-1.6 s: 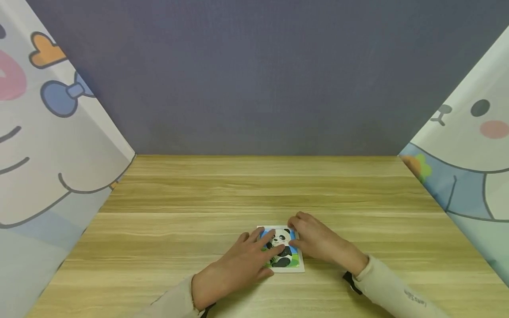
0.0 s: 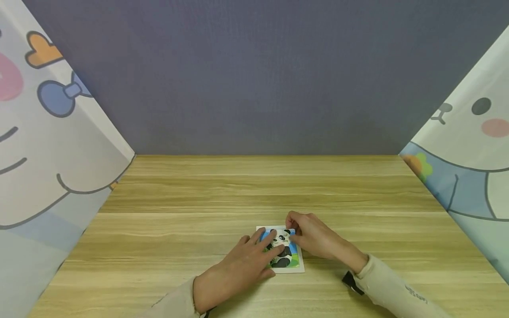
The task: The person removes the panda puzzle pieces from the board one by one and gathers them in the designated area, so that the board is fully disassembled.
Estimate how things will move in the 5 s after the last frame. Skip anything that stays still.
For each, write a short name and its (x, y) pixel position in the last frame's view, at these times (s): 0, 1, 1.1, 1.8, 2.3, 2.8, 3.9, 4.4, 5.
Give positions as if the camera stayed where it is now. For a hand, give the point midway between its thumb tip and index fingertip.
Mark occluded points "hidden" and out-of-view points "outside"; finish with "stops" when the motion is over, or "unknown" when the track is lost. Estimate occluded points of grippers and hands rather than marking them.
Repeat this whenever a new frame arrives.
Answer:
white panda puzzle board: (280, 248) (274, 239) (272, 235) (271, 223) stops
puzzle piece with panda ear and sky: (289, 234) (300, 222) (302, 220) (334, 201) (338, 204) hidden (338, 203) stops
puzzle piece with panda face: (279, 235) (279, 235) (279, 235) (279, 235) (279, 235) (279, 235) (279, 235) (279, 235) (262, 206)
left hand: (281, 267) (276, 254) (274, 250) (270, 236) stops
right hand: (290, 239) (301, 225) (304, 222) (337, 203) (342, 206) (330, 201) (272, 209) stops

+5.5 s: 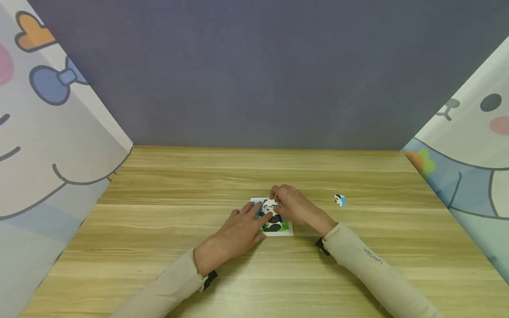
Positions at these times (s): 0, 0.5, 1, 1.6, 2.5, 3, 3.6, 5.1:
puzzle piece with panda face: (270, 205) (270, 205) (278, 202) (304, 193) (322, 196) stops
right hand: (272, 207) (272, 207) (281, 203) (309, 194) (328, 197) (331, 200) (317, 194) (259, 212)

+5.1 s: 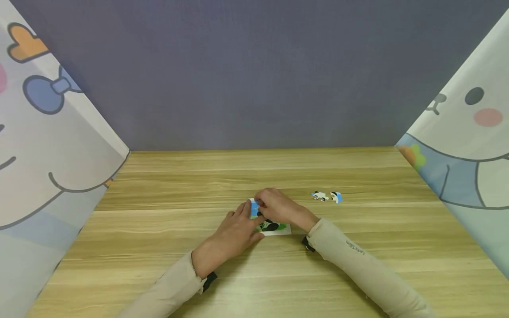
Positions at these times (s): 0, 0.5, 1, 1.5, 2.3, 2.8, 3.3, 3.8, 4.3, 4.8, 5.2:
blue sky corner puzzle piece: (255, 207) (255, 206) (255, 206) (255, 207) (268, 201) (281, 199) (293, 192) (295, 195) (299, 195) (299, 196) hidden
right hand: (256, 212) (256, 207) (256, 206) (256, 207) (267, 201) (283, 199) (294, 192) (297, 196) (302, 196) (300, 197) (287, 209)

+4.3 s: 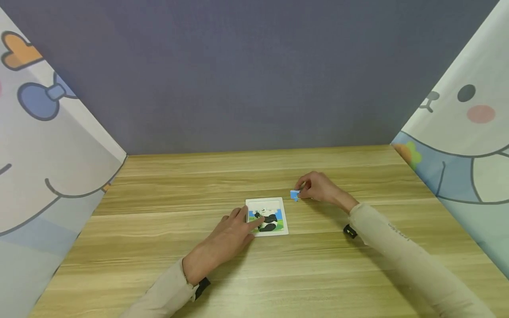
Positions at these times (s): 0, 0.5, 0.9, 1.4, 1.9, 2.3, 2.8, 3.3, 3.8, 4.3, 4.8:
left hand: (257, 231) (257, 232) (257, 233) (257, 233) (257, 233) (257, 233) (258, 233) (257, 233) (266, 241) stops
right hand: (298, 196) (297, 197) (284, 209) (279, 217) (280, 218) (280, 217) (282, 215) (281, 217) (280, 216) stops

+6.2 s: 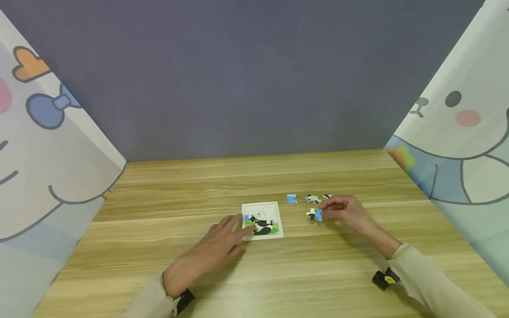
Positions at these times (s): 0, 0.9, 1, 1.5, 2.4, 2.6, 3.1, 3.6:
puzzle piece with panda shoulder and sky: (315, 215) (335, 214) (335, 214) (335, 216) hidden hidden (335, 215) (335, 215)
right hand: (324, 215) (343, 214) (343, 214) (339, 212) (295, 209) (285, 209) (267, 210) (262, 214)

